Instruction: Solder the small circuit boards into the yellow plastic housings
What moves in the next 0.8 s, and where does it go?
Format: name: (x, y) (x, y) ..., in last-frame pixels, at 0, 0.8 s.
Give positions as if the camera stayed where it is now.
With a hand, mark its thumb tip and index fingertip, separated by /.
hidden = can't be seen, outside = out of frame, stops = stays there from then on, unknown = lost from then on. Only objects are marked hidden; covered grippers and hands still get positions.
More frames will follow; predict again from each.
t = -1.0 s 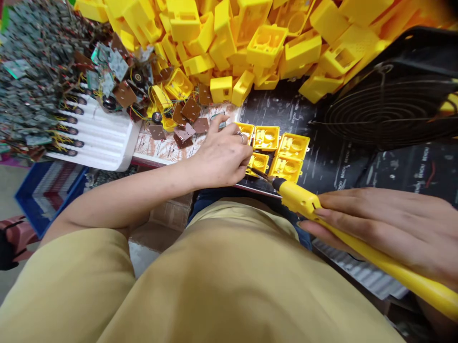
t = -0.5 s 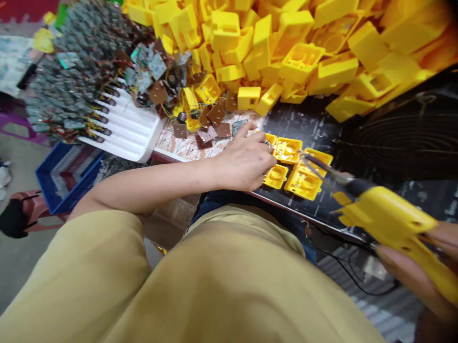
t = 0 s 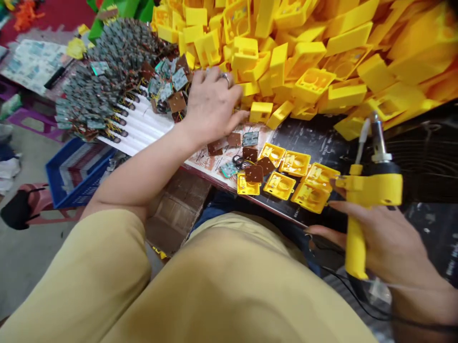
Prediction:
yellow soldering gun: (369, 189) (408, 153)
left hand: (253, 118)/(250, 112) (288, 118)/(278, 126)
right hand: (309, 220)/(323, 202) (315, 183)/(325, 169)

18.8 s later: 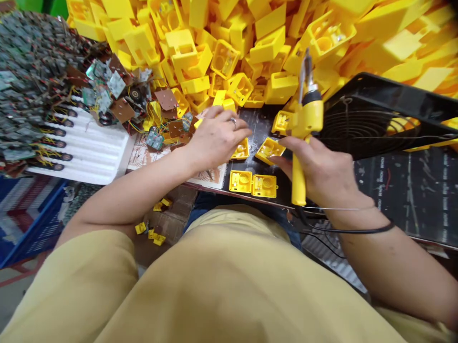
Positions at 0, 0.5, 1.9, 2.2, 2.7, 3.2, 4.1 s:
yellow soldering gun: (307, 120) (322, 118) (283, 121) (290, 126) (285, 147) (321, 154) (285, 125)
yellow plastic housing: (240, 181) (240, 181) (240, 181) (240, 181) (242, 181) (250, 180) (250, 180)
yellow plastic housing: (264, 186) (264, 186) (264, 186) (264, 186) (264, 186) (276, 182) hidden
yellow plastic housing: (241, 149) (249, 158) stops
yellow plastic housing: hidden hidden (217, 175) (217, 175) (227, 178) (228, 171) (228, 171)
yellow plastic housing: hidden hidden (227, 127) (216, 144) (233, 152) stops
left hand: (240, 139)/(245, 138) (233, 142)/(233, 135) (222, 140)/(220, 133) (212, 154)/(204, 147) (247, 197)/(250, 150) (189, 118)/(185, 125) (229, 173)/(230, 151)
right hand: (272, 156)/(279, 140) (280, 156)/(293, 138) (256, 162)/(259, 143) (260, 164)/(265, 146) (258, 197)/(262, 165) (293, 180)/(288, 174) (242, 173)/(258, 156)

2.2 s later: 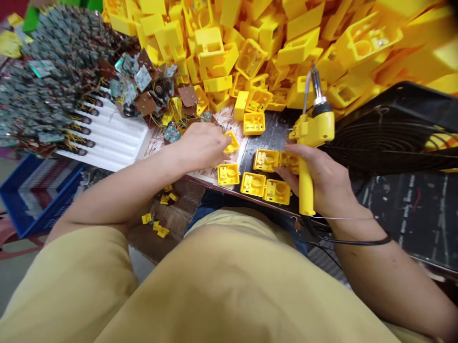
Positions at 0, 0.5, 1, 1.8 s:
yellow soldering gun: (313, 131) (305, 153) (345, 164) (312, 130)
yellow plastic housing: (253, 184) (254, 184) (263, 183) (263, 183)
yellow plastic housing: (277, 191) (278, 191) (290, 188) hidden
yellow plastic housing: (228, 174) (239, 178) (241, 172) (241, 172)
yellow plastic housing: (230, 143) (247, 153) stops
left hand: (226, 153)/(218, 145) (257, 199)/(265, 153) (207, 115)/(202, 121) (246, 173)/(247, 151)
right hand: (275, 168)/(283, 150) (270, 201)/(279, 169) (309, 187)/(305, 181) (257, 175)/(279, 159)

